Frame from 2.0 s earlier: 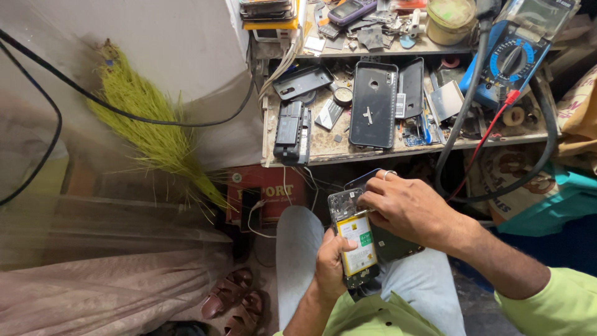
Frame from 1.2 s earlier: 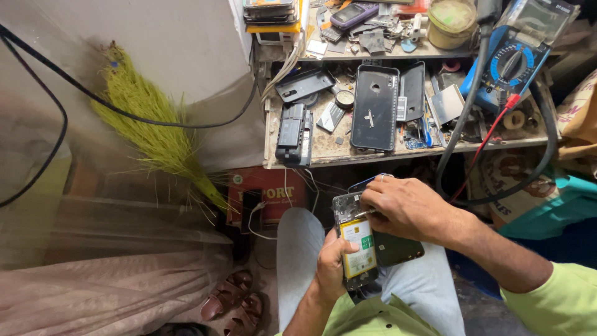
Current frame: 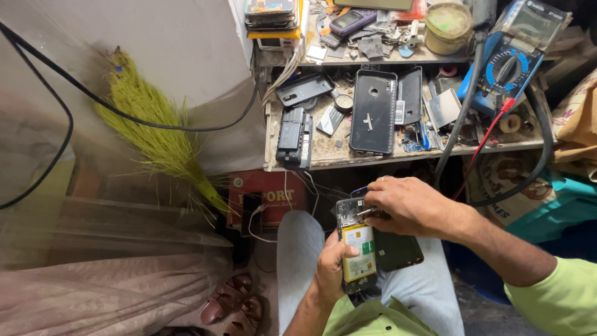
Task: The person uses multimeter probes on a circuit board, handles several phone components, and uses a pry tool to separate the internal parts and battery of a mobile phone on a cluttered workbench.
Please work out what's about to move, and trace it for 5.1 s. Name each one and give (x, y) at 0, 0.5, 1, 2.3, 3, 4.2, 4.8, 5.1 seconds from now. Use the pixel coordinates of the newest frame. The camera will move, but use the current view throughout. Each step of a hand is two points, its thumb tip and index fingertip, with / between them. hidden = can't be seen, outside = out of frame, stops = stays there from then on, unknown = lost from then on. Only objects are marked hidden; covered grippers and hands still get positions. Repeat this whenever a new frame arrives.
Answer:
opened phone with yellow-edged battery: (357, 246) (354, 246) (346, 241) (340, 232) (344, 233) (348, 244) (349, 237) (352, 235)
detached phone back cover: (391, 240) (391, 240) (382, 218) (380, 110) stops
small silver screwdriver: (371, 212) (373, 212) (412, 175) (400, 169) (380, 208) (380, 218) (392, 215) (392, 219)
left hand: (351, 247)/(365, 224) (347, 246)/(362, 224) (338, 244)/(355, 226) (326, 234)/(345, 186) (338, 240)/(352, 192) (343, 249)/(356, 205) (357, 258)/(352, 204) (363, 260)/(351, 199)
right hand: (371, 225)/(371, 206) (372, 221)/(375, 208) (384, 196)/(394, 171) (382, 176)/(383, 169) (359, 213)/(354, 207) (366, 225)/(361, 214) stops

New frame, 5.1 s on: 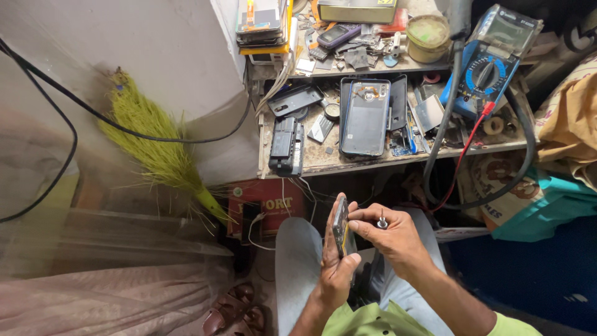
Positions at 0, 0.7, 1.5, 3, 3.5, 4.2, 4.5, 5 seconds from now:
opened phone with yellow-edged battery: (342, 237) (340, 243) (343, 247) (343, 252) (342, 255) stops
small silver screwdriver: (382, 221) (374, 213) hidden hidden hidden hidden (389, 229) (429, 115)
left hand: (354, 262)/(340, 202) (330, 250)/(344, 202) (337, 257)/(349, 211) (335, 258)/(356, 216) (331, 260)/(355, 218) (330, 263)/(355, 222) (329, 254)/(347, 215) (330, 252)/(347, 217)
right hand: (354, 226)/(351, 220) (369, 227)/(363, 206) (365, 230)/(360, 214) (365, 233)/(365, 221) (366, 236)/(364, 223) (367, 237)/(364, 227) (378, 232)/(372, 218) (428, 130)/(437, 111)

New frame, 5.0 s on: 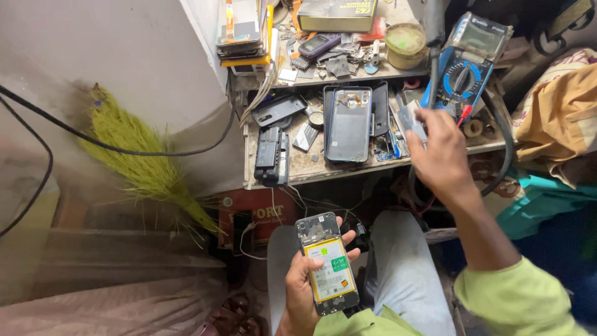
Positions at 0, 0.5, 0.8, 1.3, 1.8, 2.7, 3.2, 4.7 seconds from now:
opened phone with yellow-edged battery: (326, 263) (325, 258) (328, 259) (332, 257) (332, 258) (335, 253) (334, 255) (329, 261)
small silver screwdriver: (409, 117) (391, 113) stops
long flat metal pry tool: (393, 132) (393, 132) (393, 132) (393, 132) (402, 142) (396, 190) (401, 233) (389, 240)
left hand: (317, 260)/(332, 223) (315, 255)/(329, 220) (319, 255)/(333, 219) (322, 255)/(336, 217) (323, 256)/(337, 218) (328, 242)/(344, 213) (326, 246)/(341, 216) (319, 251)/(338, 217)
right hand: (409, 131)/(416, 113) (408, 106)/(409, 102) (403, 146)/(407, 130) (402, 146)/(411, 123) (404, 164)/(415, 147) (376, 216)/(373, 210) (362, 231)/(359, 225) (365, 236)/(359, 232)

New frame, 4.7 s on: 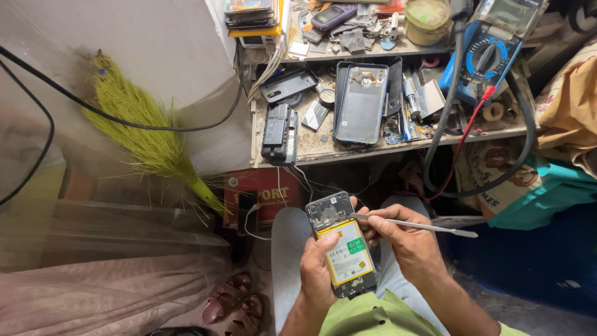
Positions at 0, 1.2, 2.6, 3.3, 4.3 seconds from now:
opened phone with yellow-edged battery: (340, 245) (337, 217) (335, 215) stops
long flat metal pry tool: (414, 225) (440, 246) (430, 246) (436, 234) (426, 254)
left hand: (331, 234)/(351, 201) (305, 194)/(340, 173) (306, 193)/(341, 174) (298, 194)/(334, 173) (299, 195)/(333, 171)
right hand: (377, 222)/(372, 218) (391, 249)/(385, 242) (381, 250)/(378, 242) (387, 237)/(382, 228) (373, 256)/(371, 246)

